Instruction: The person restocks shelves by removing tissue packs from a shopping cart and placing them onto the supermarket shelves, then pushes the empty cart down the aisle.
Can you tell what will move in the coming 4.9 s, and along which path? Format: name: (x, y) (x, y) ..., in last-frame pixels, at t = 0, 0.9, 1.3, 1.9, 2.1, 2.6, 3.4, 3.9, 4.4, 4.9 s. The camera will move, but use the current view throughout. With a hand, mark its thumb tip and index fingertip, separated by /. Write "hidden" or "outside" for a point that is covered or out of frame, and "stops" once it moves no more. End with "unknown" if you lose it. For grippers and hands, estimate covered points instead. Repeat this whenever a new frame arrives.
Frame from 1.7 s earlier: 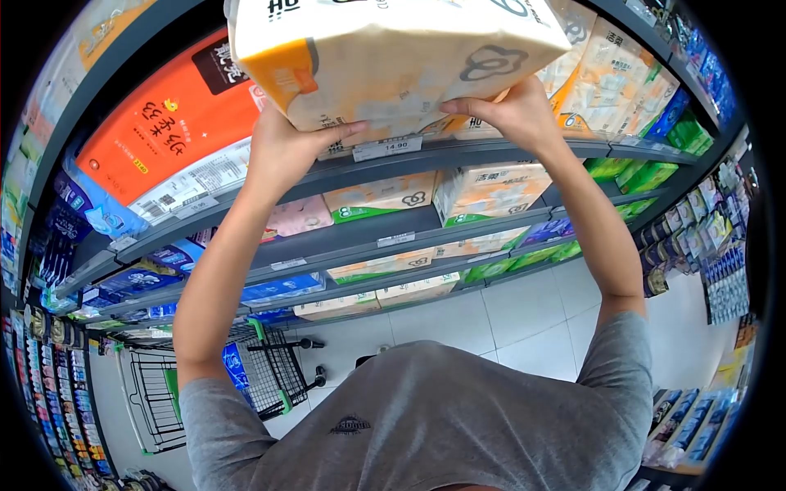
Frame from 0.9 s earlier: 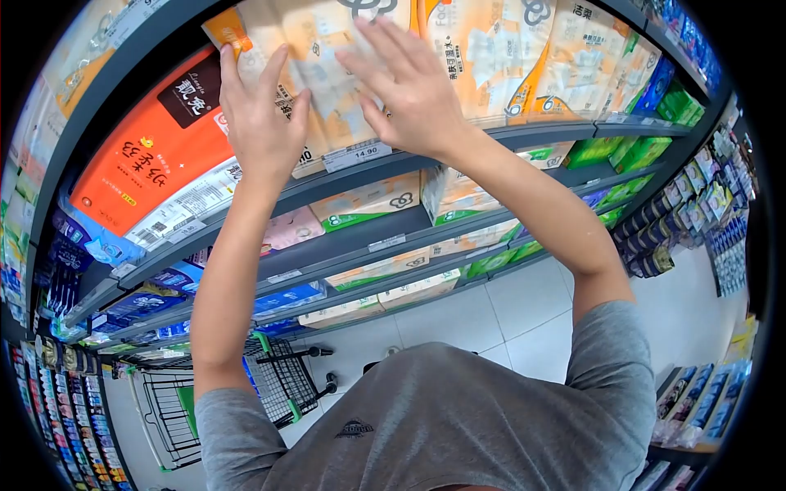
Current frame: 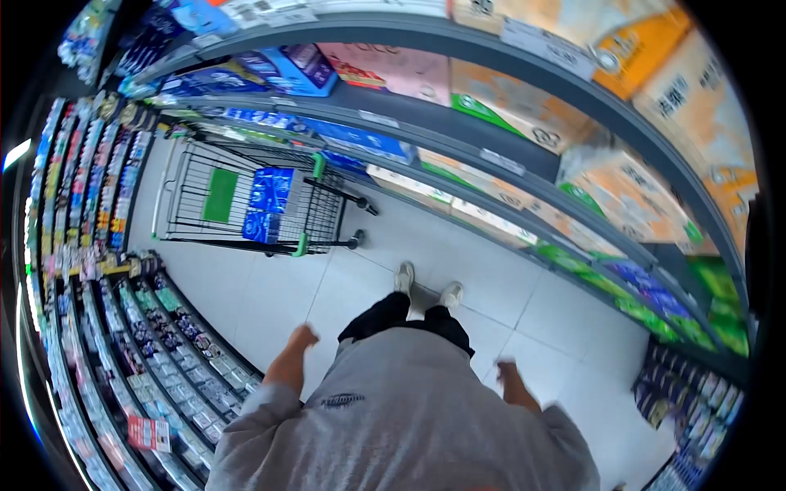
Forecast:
wire shopping cart with green trim: (255, 199) (219, 199) (215, 200) (198, 190) (193, 190) (185, 184) (173, 179) (165, 178) (170, 165) (170, 165)
blue Vinda tissue pack: (278, 191) (278, 191) (278, 191) (278, 191) (278, 191) (278, 191) (278, 191) (278, 191) (278, 191) (192, 167)
left hand: (322, 337)/(317, 337) (258, 245)/(253, 238) (214, 245)/(212, 242) (202, 237)/(192, 231) (197, 224)/(191, 226) (172, 215)/(167, 221) (165, 217)/(171, 222) (156, 212)/(161, 217) (168, 178)/(170, 182) (183, 172)/(189, 176)
right hand: (492, 355)/(492, 356) (329, 212)/(343, 203) (311, 206)/(324, 208) (268, 185)/(285, 172) (257, 181)/(271, 172) (250, 163)/(261, 152) (206, 151)/(211, 136) (194, 150)/(200, 137) (175, 156)/(180, 155) (184, 160)/(189, 151)

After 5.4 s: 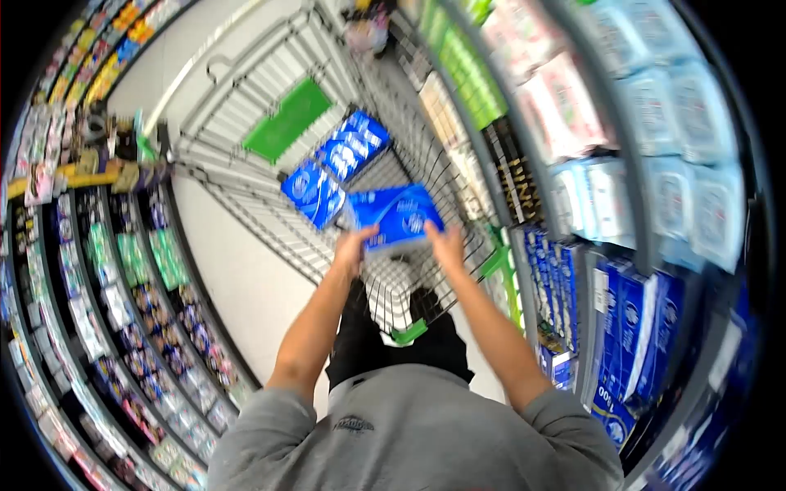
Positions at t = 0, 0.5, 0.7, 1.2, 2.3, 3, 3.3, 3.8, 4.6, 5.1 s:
blue Vinda tissue pack: (393, 216) (406, 184) (415, 170) (676, 188) (743, 317) hidden hidden hidden hidden hidden
blue Vinda tissue pack: (313, 193) (313, 193) (313, 193) (313, 193) (313, 193) (313, 193) (313, 193) (323, 188) (336, 178) (569, 187)
left hand: (375, 228)/(376, 225) (343, 233)/(338, 210) (365, 195)/(404, 180) unknown
right hand: (423, 224)/(437, 222) (400, 268)/(410, 247) (429, 329)/(468, 255) unknown

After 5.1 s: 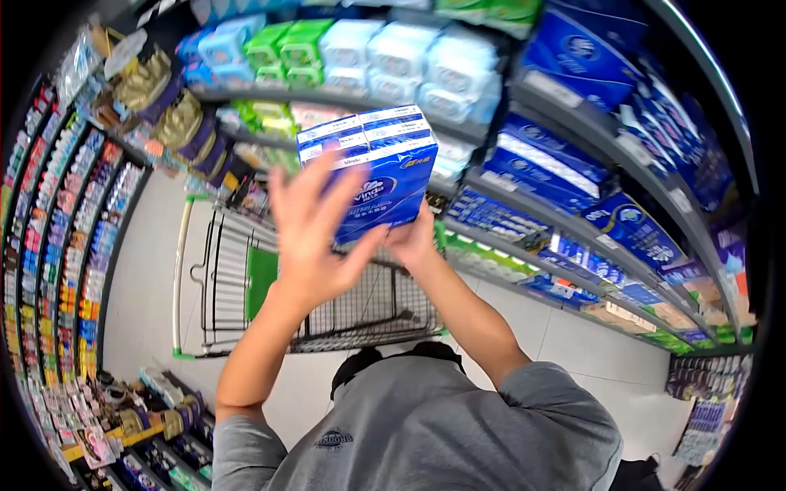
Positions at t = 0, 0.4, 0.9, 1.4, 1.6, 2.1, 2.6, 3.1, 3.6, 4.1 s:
blue Vinda tissue pack: (370, 172) (430, 114) (624, 62) (641, 40) (635, 31) (617, 18) (610, 13) (602, 13) (604, 15) (603, 23)
left hand: (363, 225)/(338, 174) (483, 205)/(453, 176) (618, 115)/(607, 98) (619, 51)/(614, 35) (611, 41)/(610, 29) (596, 24)/(591, 9) (594, 7)/outside (584, 3)/outside (586, 4)/outside (573, 10)/(552, 5)
right hand: (419, 188)/(386, 185) (524, 154)/(483, 156) (681, 131)/(698, 93) (673, 88)/(692, 69) (668, 80)/(686, 63) (652, 65)/(651, 53) (651, 43)/(651, 68) (647, 44)/(639, 46) (646, 42)/(636, 48) (633, 54)/(644, 57)

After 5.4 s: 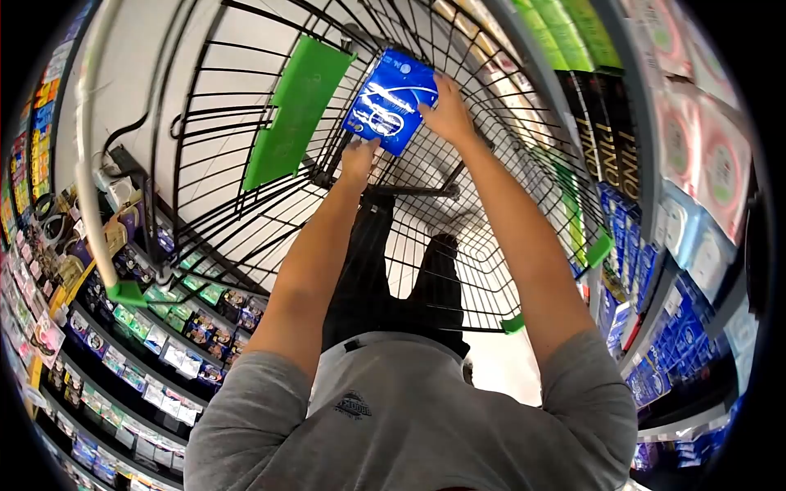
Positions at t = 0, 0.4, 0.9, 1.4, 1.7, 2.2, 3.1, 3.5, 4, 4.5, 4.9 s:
blue Vinda tissue pack: (392, 102) (404, 127) (455, 244) (642, 415) (663, 484) hidden hidden hidden hidden hidden hidden
left hand: (378, 140)/(372, 140) (373, 126)/(361, 123) (435, 226)/(408, 196) (569, 448)/(598, 393) (617, 479)/(656, 454) unknown
right hand: (423, 106)/(440, 79) (432, 129)/(446, 121) (491, 249)/(489, 239) (600, 459)/(622, 402) outside/(659, 472) unknown

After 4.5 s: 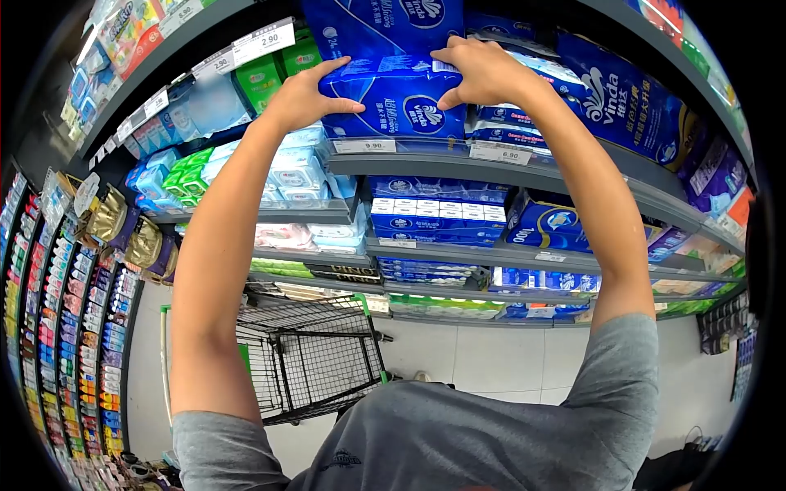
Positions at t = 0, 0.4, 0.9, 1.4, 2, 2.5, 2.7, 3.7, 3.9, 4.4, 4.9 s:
wire shopping cart with green trim: (280, 355) (280, 355) (278, 363) (277, 368) (275, 366) (273, 366) (275, 366) (269, 371) (258, 371) (237, 359) (231, 360)
blue Vinda tissue pack: (393, 98) (382, 99) (409, 100) stops
left hand: (361, 110)/(346, 62) (352, 116)/(326, 70) (305, 402)/(291, 397) (340, 411)/(325, 408) (346, 413)/(338, 407) (345, 411)/(337, 407) (345, 412)/(338, 408) (341, 405)/(329, 406) (323, 401)/(315, 403) (289, 375)/(286, 377) (230, 382)/(231, 388)
right hand: (448, 102)/(439, 53) (418, 115)/(406, 65) (473, 413)/(474, 405) (446, 320)/(451, 327) (546, 375)/(547, 366) (537, 367)/(536, 356) (543, 361)/(541, 343) (455, 350)/(462, 340) (369, 328)/(361, 339) (313, 354)/(313, 341) (294, 331)/(301, 331)

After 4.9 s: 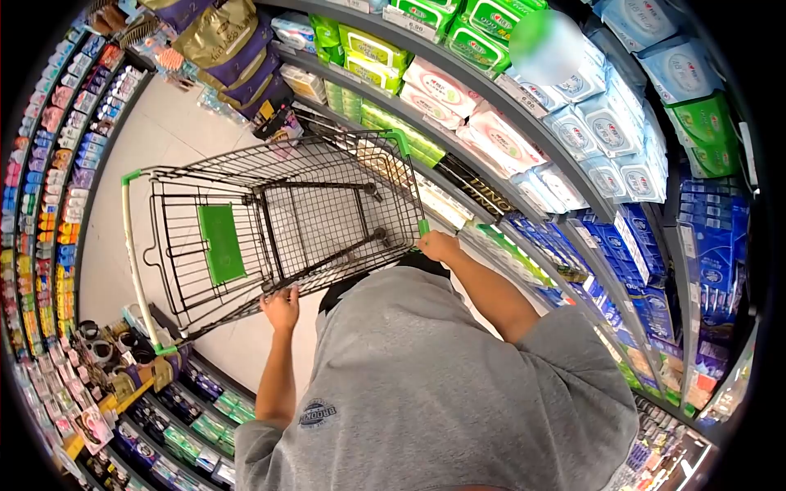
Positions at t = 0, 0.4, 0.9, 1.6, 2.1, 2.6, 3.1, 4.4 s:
wire shopping cart with green trim: (276, 236) (276, 227) (277, 224) (284, 224) (284, 230) (289, 259) (259, 289) (174, 263)
left hand: (295, 288)/(290, 293) (298, 286)/(294, 291) (298, 285)/(293, 288) (305, 293)/(301, 297) (316, 299)/(310, 304) (338, 321)/(336, 328) (309, 330)/(311, 336) (214, 277)/(212, 279)
right hand: (418, 246)/(421, 247) (423, 249)/(421, 248) (427, 244)/(426, 244) (429, 245)/(430, 245) (439, 241)/(437, 239) (440, 233)/(440, 232) (384, 220)/(384, 222) (402, 238)/(405, 237)

